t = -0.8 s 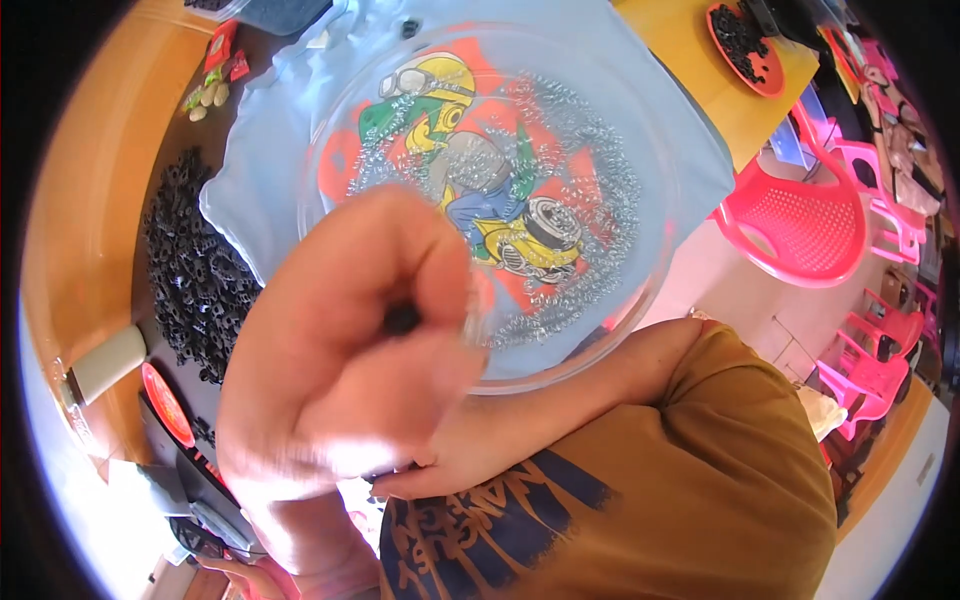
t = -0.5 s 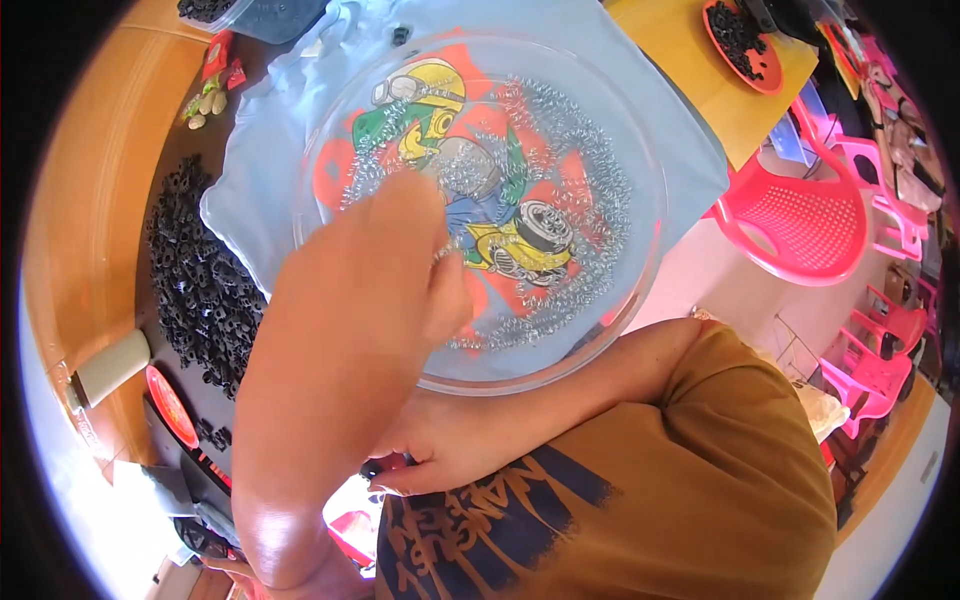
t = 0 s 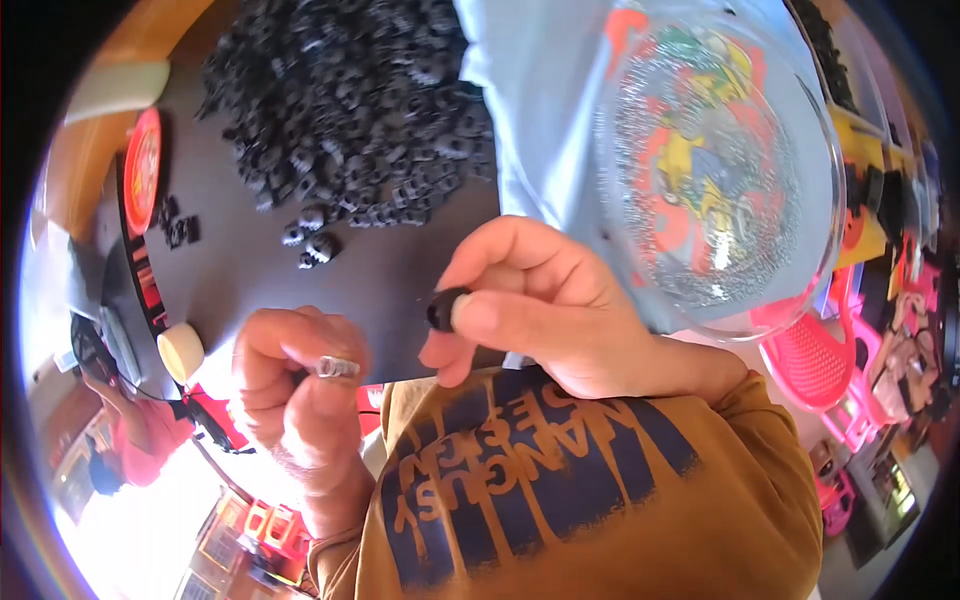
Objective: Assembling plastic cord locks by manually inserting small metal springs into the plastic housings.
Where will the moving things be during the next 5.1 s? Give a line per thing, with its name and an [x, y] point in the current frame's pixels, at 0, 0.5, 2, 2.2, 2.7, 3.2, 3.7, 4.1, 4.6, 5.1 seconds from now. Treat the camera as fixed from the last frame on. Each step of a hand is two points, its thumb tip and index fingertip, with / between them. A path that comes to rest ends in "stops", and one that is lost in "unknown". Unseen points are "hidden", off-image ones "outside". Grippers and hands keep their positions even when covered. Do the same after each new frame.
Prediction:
black plastic cord lock housing: [446, 309] [380, 348] [394, 349] [315, 375] [329, 370] [354, 355] [358, 362] [363, 374] stops
small metal spring: [338, 367] [365, 348] [390, 348] [310, 375] [330, 369] [354, 353] [357, 362] [361, 373] [376, 369] [371, 370]
left hand: [332, 378]/[323, 350] [341, 357]/[343, 330] [391, 357]/[365, 335] [342, 374]/[316, 354] [350, 367]/[327, 348] [364, 363]/[343, 342] [360, 369]/[342, 351] [361, 384]/[340, 362] [374, 380]/[347, 362] [374, 376]/[348, 360]
right hand: [468, 312]/[439, 290] [408, 342]/[391, 323] [404, 368]/[380, 319] [413, 418]/[362, 364] outside outside outside outside outside outside

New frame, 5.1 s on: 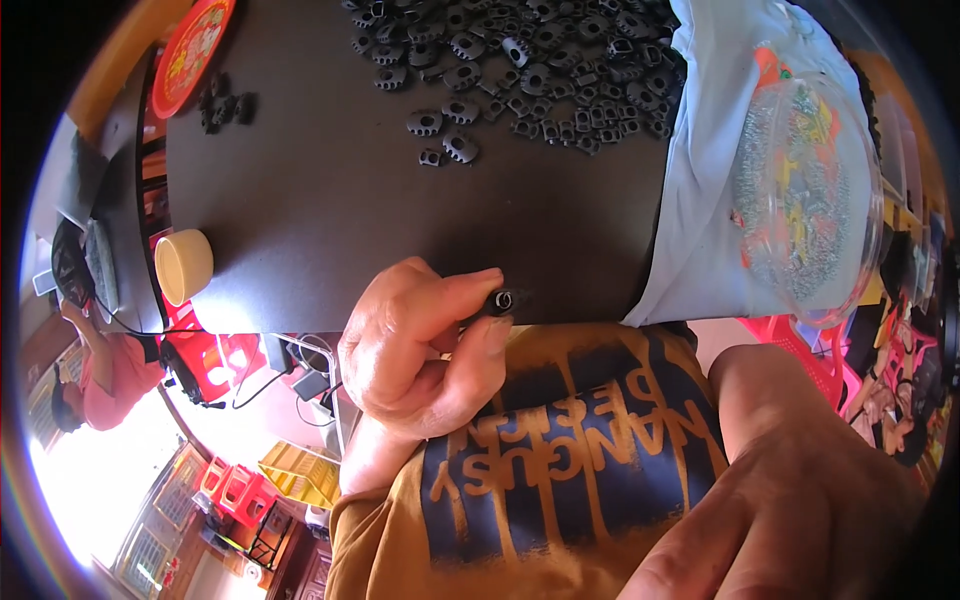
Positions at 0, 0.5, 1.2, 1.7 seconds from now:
black plastic cord lock housing: [501, 301] [495, 307] [537, 260] [558, 240]
small metal spring: [502, 300] [497, 306] [527, 262] [552, 240]
small black plastic cord lock plunger: hidden hidden [422, 279] [436, 265]
left hand: [491, 311]/[488, 279] [487, 312]/[480, 280] [466, 320]/[465, 228] [442, 292]/[434, 237]
right hand: outside [704, 389]/[680, 331] [552, 297]/[536, 250] [573, 270]/[559, 230]

